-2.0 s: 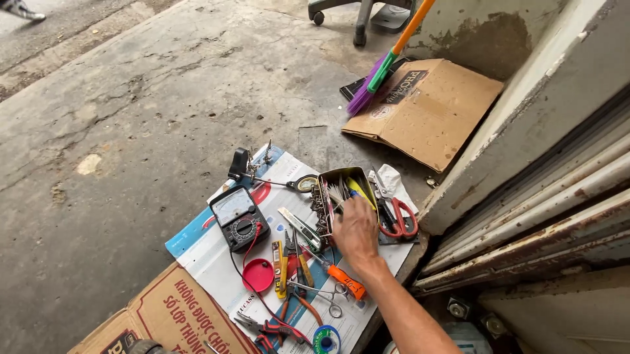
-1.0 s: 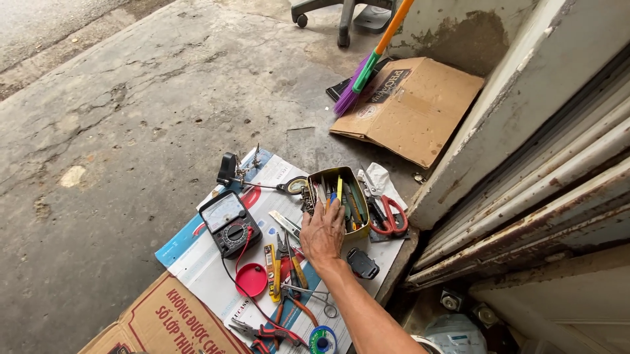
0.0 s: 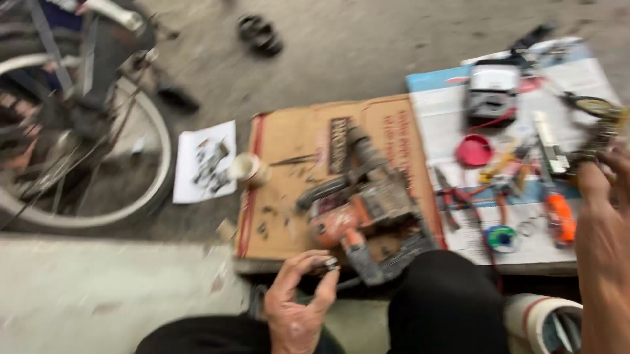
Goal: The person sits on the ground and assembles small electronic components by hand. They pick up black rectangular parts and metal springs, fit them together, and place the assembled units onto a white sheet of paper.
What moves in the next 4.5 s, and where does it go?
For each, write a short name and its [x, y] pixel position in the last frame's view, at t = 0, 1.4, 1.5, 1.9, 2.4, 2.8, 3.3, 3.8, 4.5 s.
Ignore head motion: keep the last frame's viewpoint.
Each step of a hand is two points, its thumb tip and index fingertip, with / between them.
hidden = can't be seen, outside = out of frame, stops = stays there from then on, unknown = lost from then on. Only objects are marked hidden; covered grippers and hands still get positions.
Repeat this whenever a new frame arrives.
black carbon brush block with short wire: [331, 265] [275, 343] [274, 343] [274, 347] [278, 345] [281, 343] [287, 337] [277, 337] [289, 340]
left hand: [336, 269]/[331, 262] [277, 353]/[265, 348] outside/[264, 346] outside/[267, 350] outside/[272, 348] outside/[275, 340] [281, 349]/[285, 326] [272, 345]/[275, 328] [279, 342]/[292, 338]
right hand: [590, 170]/[596, 161] [286, 347]/[285, 338] [285, 346]/[285, 339] outside/[279, 345] [288, 353]/[281, 342] [286, 353]/[280, 341] [301, 338]/[299, 336] [302, 333]/[299, 335] [297, 342]/[297, 349]

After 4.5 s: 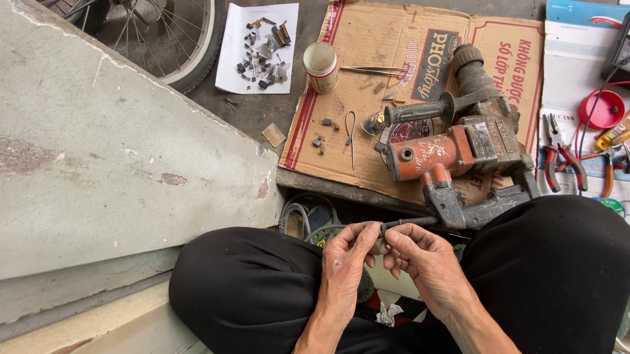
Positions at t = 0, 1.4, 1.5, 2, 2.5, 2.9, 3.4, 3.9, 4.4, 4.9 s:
black carbon brush block with short wire: [380, 229] [379, 228] [379, 227] [378, 227] [378, 227] [378, 227] [379, 228] [381, 228] [395, 229] [320, 90]
small worn brush with spring and brass cap: [386, 234] [391, 228] [390, 228] [390, 228] [389, 228] [388, 229] [388, 230] [388, 231] [413, 230] hidden
left hand: [375, 227]/[382, 229] [372, 227]/[379, 220] [371, 227]/[377, 220] [370, 226]/[377, 219] [370, 227]/[378, 218] [372, 227]/[376, 217] [374, 227]/[379, 218] [376, 230]/[382, 219] [389, 225]/[395, 219] [317, 92]/[326, 87]
right hand: [388, 234]/[384, 241] [402, 226]/[390, 222] [403, 226]/[390, 223] [398, 232]/[391, 223] [398, 231]/[392, 222] [395, 235]/[392, 218] [394, 237]/[395, 216] [393, 240]/[397, 212] [410, 236]/[408, 228] [527, 106]/[528, 97]

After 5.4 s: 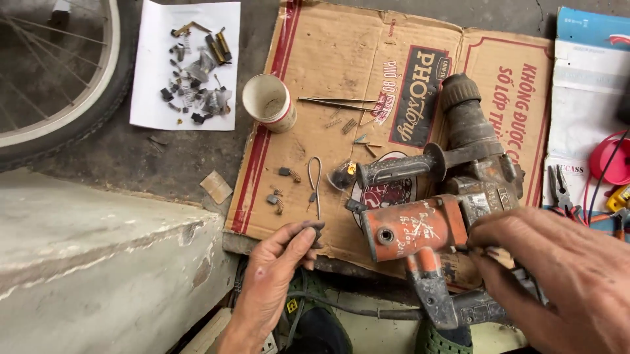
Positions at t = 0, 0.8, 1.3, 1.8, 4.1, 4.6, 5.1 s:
black carbon brush block with short wire: [315, 231] [353, 229] [332, 221] [320, 228] [262, 178] [260, 173] [260, 173]
left hand: [310, 234]/[321, 222] [354, 238]/[351, 232] [336, 229]/[330, 217] [321, 237]/[320, 221] [268, 185]/[261, 175] [288, 179]/[282, 162] [280, 187]/[274, 184]
right hand: [474, 259]/[472, 243] [520, 316]/[524, 319] unknown

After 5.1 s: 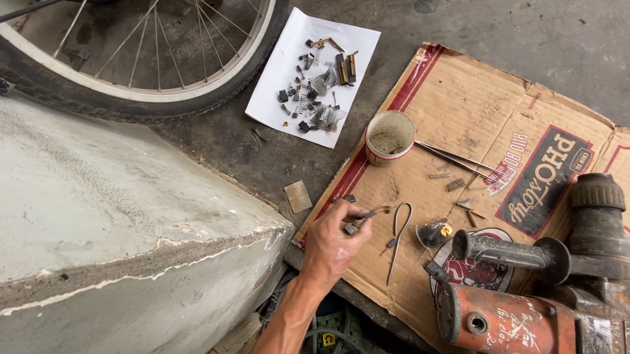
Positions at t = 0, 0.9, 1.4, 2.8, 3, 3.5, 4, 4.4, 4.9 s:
black carbon brush block with short wire: [348, 199] [348, 199] [348, 199] [375, 252] [374, 254] [366, 252] [343, 214] [343, 207] [343, 207]
black carbon brush with spring and brass cap: [368, 215] [346, 225] [386, 248] [386, 252] [384, 253] [377, 251] [405, 245] [380, 252] [380, 248]
left hand: [365, 220]/[360, 215] [347, 236]/[346, 229] [357, 245]/[363, 236] [377, 257]/[378, 243] [376, 256]/[378, 243] [371, 255]/[369, 245] [339, 226]/[344, 216] [347, 237]/[341, 224] [350, 241]/[346, 223]

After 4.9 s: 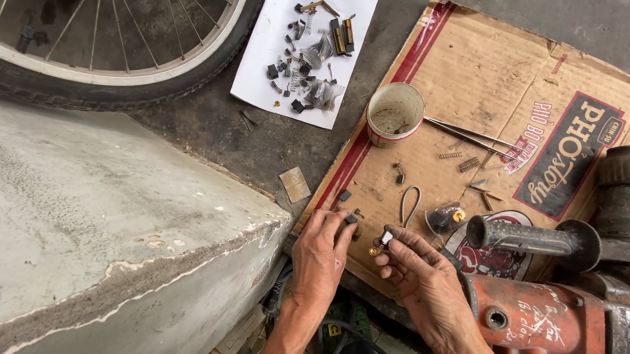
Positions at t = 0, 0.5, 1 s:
black carbon brush with spring: [350, 219] [356, 228] [369, 241]
left hand: [352, 229]/[347, 211] [357, 235]/[354, 223] [366, 244]/[366, 233]
right hand: [393, 245]/[387, 232] [400, 245]/[397, 236] [393, 249]/[401, 231]

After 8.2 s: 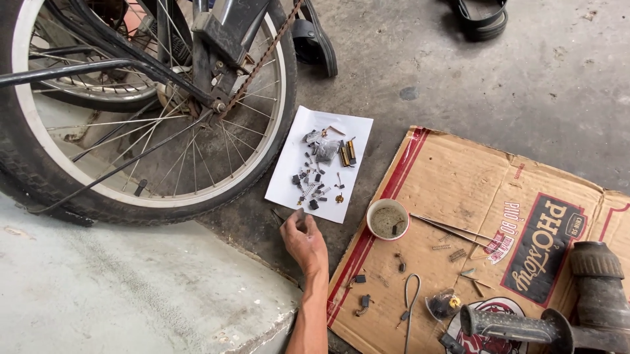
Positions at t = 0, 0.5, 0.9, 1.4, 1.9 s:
black carbon brush with spring: [364, 301] [364, 301] [364, 301] [367, 293] [368, 328]
left hand: [309, 219]/[303, 212] [317, 206]/[310, 205] [312, 232]/[308, 219] [373, 303]/[360, 288] [369, 339]/[371, 323]

